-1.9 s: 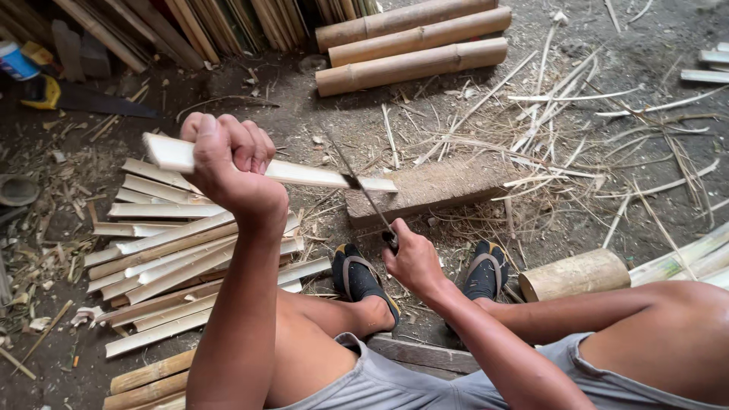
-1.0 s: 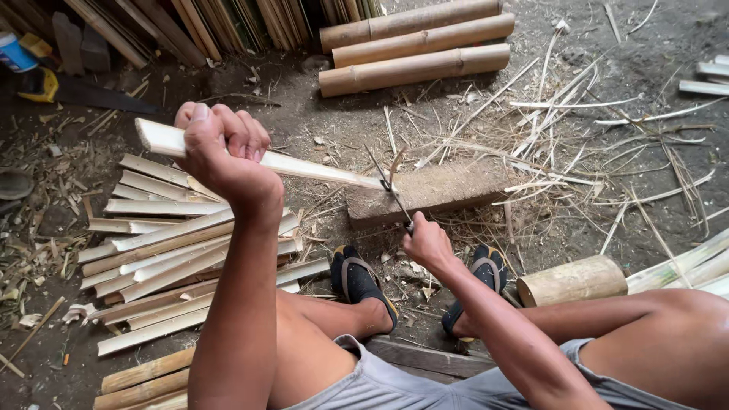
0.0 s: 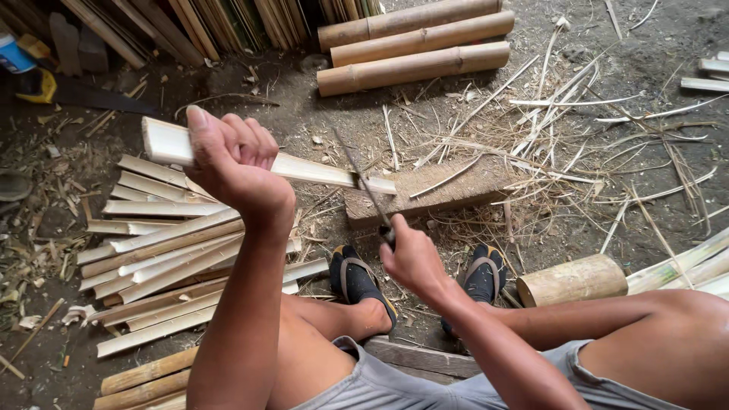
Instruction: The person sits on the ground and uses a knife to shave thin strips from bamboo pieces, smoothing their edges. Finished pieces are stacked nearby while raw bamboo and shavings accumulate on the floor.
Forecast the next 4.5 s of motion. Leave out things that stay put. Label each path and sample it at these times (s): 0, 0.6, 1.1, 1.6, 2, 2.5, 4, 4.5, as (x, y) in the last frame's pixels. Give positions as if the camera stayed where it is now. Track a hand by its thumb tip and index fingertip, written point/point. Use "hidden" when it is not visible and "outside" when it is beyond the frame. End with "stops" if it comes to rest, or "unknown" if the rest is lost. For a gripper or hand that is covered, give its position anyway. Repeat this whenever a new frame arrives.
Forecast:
long machete knife: (367, 189) (400, 202) (421, 216) (398, 187) (394, 205) (369, 182) (386, 174) (412, 206)
split bamboo slat: (285, 165) (284, 153) (306, 163) (307, 156) (286, 149) (321, 151) (317, 124) (309, 124)
left hand: (189, 112)/(225, 153) (181, 105)/(224, 144) (223, 104)/(271, 134) (243, 88)/(269, 138) (214, 78)/(243, 120) (301, 108)/(301, 156) (300, 80)/(315, 104) (284, 79)/(300, 101)
right hand: (384, 243)/(394, 232) (406, 243)/(414, 234) (438, 251)/(440, 242) (408, 238)/(418, 225) (404, 245)/(413, 236) (406, 256)/(413, 246) (415, 241)/(419, 231) (431, 250)/(440, 237)

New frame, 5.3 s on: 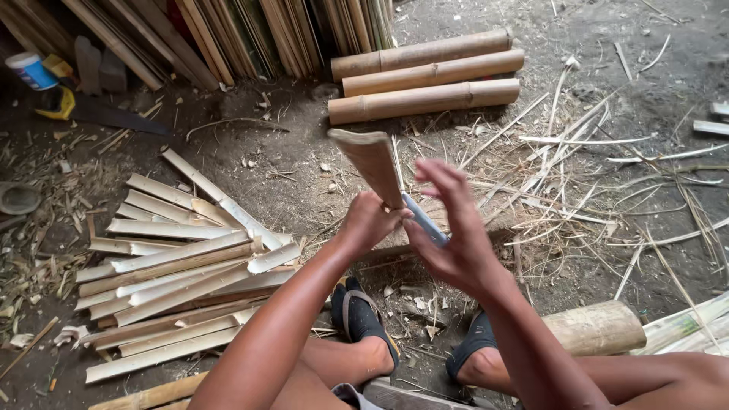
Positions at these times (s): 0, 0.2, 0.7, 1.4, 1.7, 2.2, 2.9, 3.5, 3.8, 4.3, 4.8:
split bamboo slat: (384, 182) (401, 182) (391, 182) (427, 269) (423, 263) (414, 266) (421, 266) (418, 262) (403, 267) (331, 133) (145, 213)
left hand: (406, 209)/(402, 213) (416, 210)/(402, 222) (410, 208)/(402, 216) (422, 192)/(422, 185) (415, 195)/(414, 180) (418, 197)/(418, 175) (416, 197)/(415, 182) (415, 188)/(413, 175) (403, 201)/(403, 187) (382, 193)/(381, 189) (244, 206)/(259, 212)
right hand: (410, 222)/(420, 169) (380, 159)/(358, 110) (407, 201)/(403, 177) (409, 224)/(399, 201) (411, 222)/(405, 203) (406, 224)/(402, 204) (403, 224)/(405, 206) (400, 216)/(402, 196) (393, 230)/(393, 209) (384, 207)/(386, 171) (329, 238)/(333, 232)

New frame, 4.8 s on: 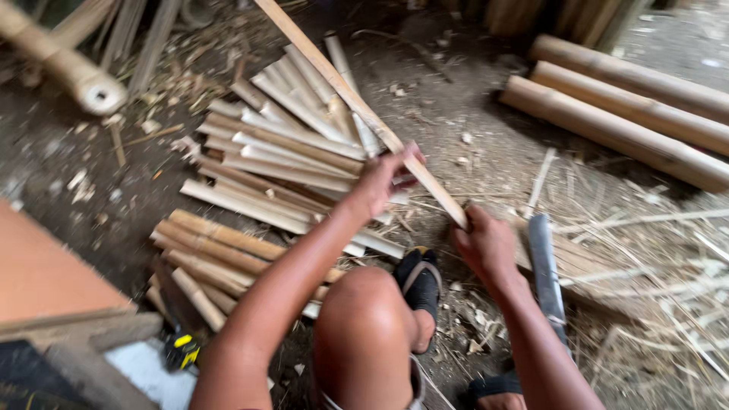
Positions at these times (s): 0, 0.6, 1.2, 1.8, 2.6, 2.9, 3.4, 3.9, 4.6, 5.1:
long machete knife: (547, 285) (547, 285) (547, 285) (519, 269) (719, 277) (560, 283) (601, 308) (724, 375) (693, 297) (609, 285)
split bamboo slat: (359, 108) (156, 208) (295, 356) stops
split bamboo slat: (268, 219) (268, 219) (251, 203) (424, 125) (595, 223) (581, 235) (573, 226) (595, 283) (609, 273) (570, 233)
left hand: (411, 148)/(419, 161) (278, 247)/(273, 252) (285, 214)/(290, 216) (441, 92)/(427, 111) (683, 153)/(667, 163) (662, 155)/(649, 158) (655, 174)/(611, 188) (698, 317)/(652, 294) (694, 280)/(654, 271) (625, 167)/(593, 185)
right hand: (458, 224)/(465, 221) (334, 244)/(334, 230) (324, 228)/(317, 203) (496, 290)/(530, 277) (563, 310)/(587, 311) (519, 306)/(536, 300) (532, 340)/(547, 333) (539, 355)/(553, 350) (532, 351)/(555, 343) (514, 315)/(530, 311)

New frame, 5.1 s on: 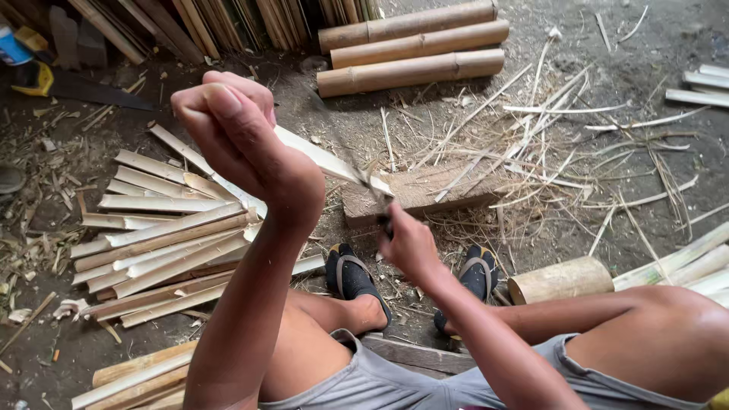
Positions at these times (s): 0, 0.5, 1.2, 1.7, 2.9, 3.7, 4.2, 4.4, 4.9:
long machete knife: (355, 165) (375, 191) (397, 190) (359, 157) (383, 176) (419, 200) (361, 164) (379, 160) (398, 181)
split bamboo slat: (308, 149) (301, 145) (293, 140) (316, 164) (289, 148) (323, 156) (319, 156) (317, 146) (299, 145)
left hand: (220, 94)/(245, 113) (200, 77)/(239, 103) (193, 78)/(230, 108) (249, 121)/(275, 151) (204, 74)/(230, 108) (218, 99)/(283, 128) (224, 90)/(283, 143) (221, 87)/(279, 133) (181, 79)/(234, 111)
right hand: (382, 231)/(390, 221) (387, 231)/(393, 215) (409, 233)/(421, 222) (386, 236)/(394, 221) (391, 216)/(399, 202) (435, 241)/(441, 233) (398, 252)/(406, 243) (405, 230)/(412, 218) (414, 227)/(417, 212)

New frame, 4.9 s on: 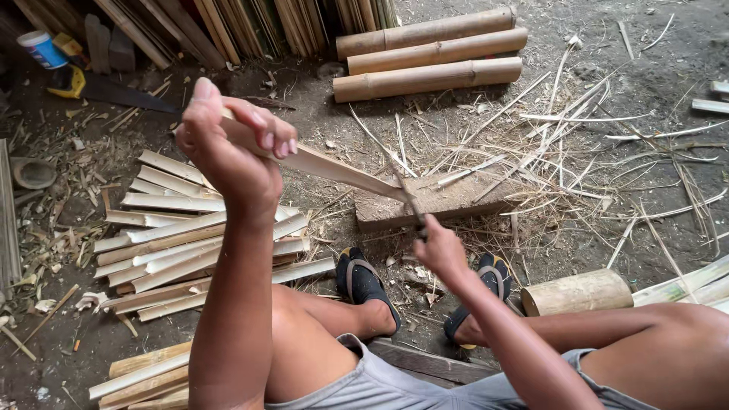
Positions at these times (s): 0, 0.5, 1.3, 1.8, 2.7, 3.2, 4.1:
long machete knife: (406, 194) (341, 154) (410, 199) (420, 212) (384, 179) (410, 200) (385, 164)
split bamboo slat: (310, 161) (318, 156) (300, 167) (312, 164) (320, 138) (325, 133) (297, 116)
left hand: (199, 98)/(248, 128) (213, 98)/(276, 129) (174, 94)/(238, 127) (194, 85)/(254, 120) (269, 91)/(284, 107) (255, 75)/(273, 99) (204, 41)/(232, 63)
right hand: (421, 240)/(424, 224) (391, 250)/(398, 236) (425, 239)/(432, 229) (433, 254)/(438, 242) (404, 243)/(410, 234) (428, 241)/(434, 232) (408, 229)/(410, 221)

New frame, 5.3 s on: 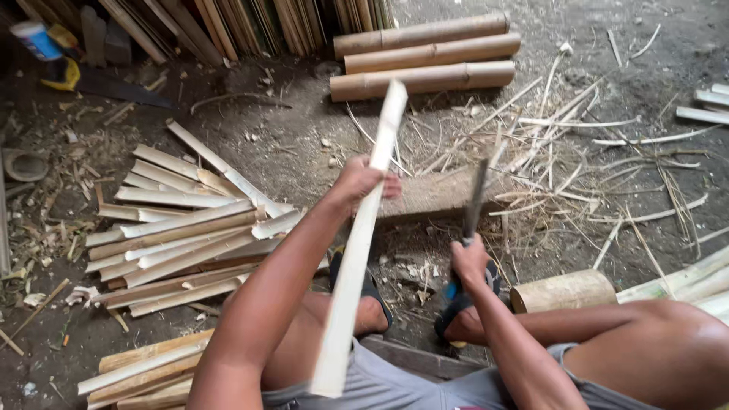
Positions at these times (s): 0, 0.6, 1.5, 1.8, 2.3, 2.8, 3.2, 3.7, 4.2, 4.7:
long machete knife: (474, 211) (423, 218) (383, 181) (348, 181) (398, 208) (399, 193) (373, 177) (396, 189) (392, 199) (353, 157)
split bamboo slat: (367, 216) (329, 141) (307, 156) (299, 144) (301, 156) (306, 151) (299, 153) (291, 152) (301, 155) (307, 138)
left hand: (388, 176)/(385, 166) (306, 103)/(311, 97) (224, 98)/(254, 127) (221, 101)/(256, 130) (217, 99)/(243, 121) (241, 96)/(265, 129) (228, 104)/(252, 135) (202, 93)/(229, 129) (198, 95)/(242, 103) (219, 91)/(281, 105)
right hand: (458, 244)/(467, 240) (437, 258)/(441, 247) (397, 231)/(406, 214) (387, 240)/(396, 226) (408, 244)/(415, 231) (416, 243)/(424, 235) (386, 235)/(394, 218) (407, 233)/(414, 224) (411, 241)/(417, 233) (394, 247)/(400, 232)

